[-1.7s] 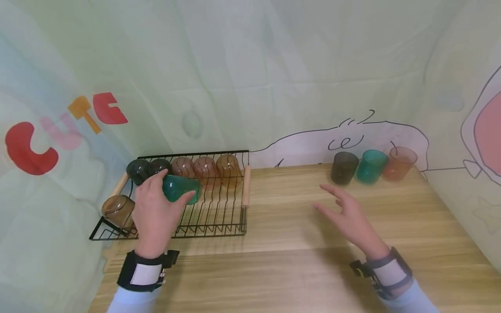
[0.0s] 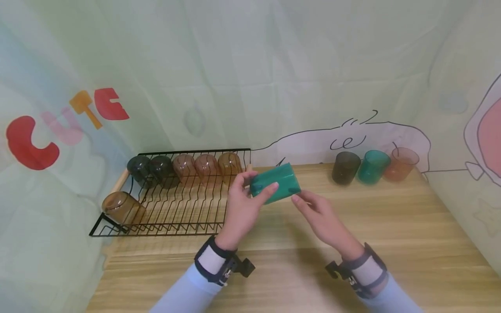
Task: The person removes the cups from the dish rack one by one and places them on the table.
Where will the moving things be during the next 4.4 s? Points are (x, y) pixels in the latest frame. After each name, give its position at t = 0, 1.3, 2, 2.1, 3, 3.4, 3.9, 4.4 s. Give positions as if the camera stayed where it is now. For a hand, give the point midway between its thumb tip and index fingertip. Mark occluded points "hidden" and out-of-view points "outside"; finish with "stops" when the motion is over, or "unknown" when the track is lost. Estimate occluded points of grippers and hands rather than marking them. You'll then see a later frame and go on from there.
teal translucent cup: (275, 183) (285, 188) (287, 186) (291, 184) (321, 168) stops
left hand: (257, 178) (274, 195) (268, 192) (263, 189) (243, 189) (244, 192) stops
right hand: (282, 194) (284, 185) (281, 186) (284, 183) (312, 168) stops

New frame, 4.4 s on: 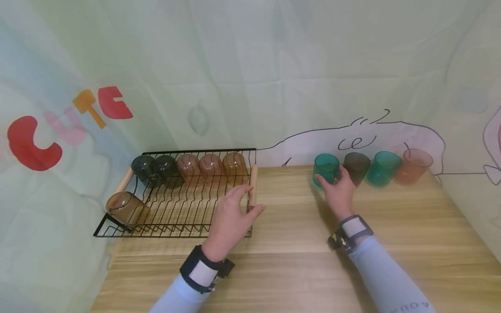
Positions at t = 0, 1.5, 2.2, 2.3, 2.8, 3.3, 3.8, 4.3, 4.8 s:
amber translucent cup: (128, 210) (128, 210) (128, 210) (128, 210) (128, 210) (127, 209) (128, 209) (138, 199) (178, 185)
left hand: (250, 195) (190, 183) (153, 188) (150, 189) (139, 193) (133, 198) (130, 200) (139, 188) (169, 172)
right hand: (318, 169) (321, 190) (315, 199) (314, 200) (312, 203) (311, 204) (311, 204) (312, 202) (312, 200)

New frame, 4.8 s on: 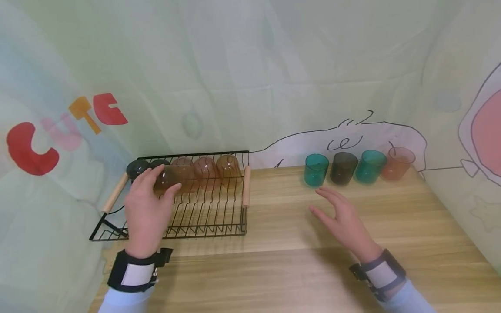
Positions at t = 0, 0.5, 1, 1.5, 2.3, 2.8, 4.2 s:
amber translucent cup: (174, 179) (221, 174) (256, 174) (274, 176) (281, 180) (284, 181) (284, 184)
left hand: (165, 174) (209, 169) (236, 170) (252, 174) (263, 183) (268, 190) (250, 194)
right hand: (303, 197) (299, 196) (297, 192) (284, 189) (284, 184) (282, 182) (279, 183)

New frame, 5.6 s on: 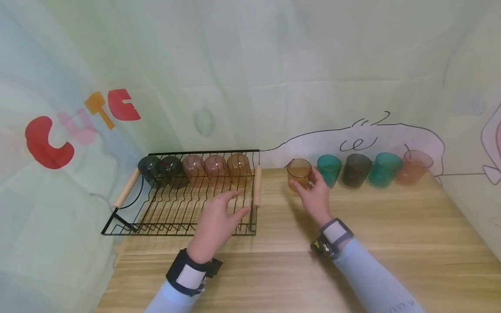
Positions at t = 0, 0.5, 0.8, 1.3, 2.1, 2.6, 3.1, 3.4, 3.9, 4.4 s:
left hand: (236, 199) (235, 200) (236, 200) (233, 199) (183, 176) (155, 166) (154, 164) (154, 163) (155, 166) (152, 167)
right hand: (290, 173) (290, 170) (291, 170) (292, 171) (303, 185) (316, 198) (313, 203) stops

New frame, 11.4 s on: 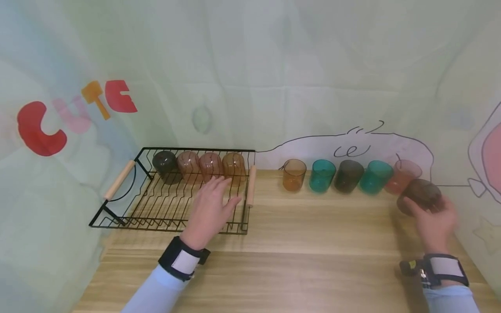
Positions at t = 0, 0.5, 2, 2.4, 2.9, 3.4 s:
left hand: (227, 188) (228, 190) (189, 168) (162, 160) stops
right hand: (409, 194) (410, 194) (405, 182) (348, 187) (313, 201) (304, 204)

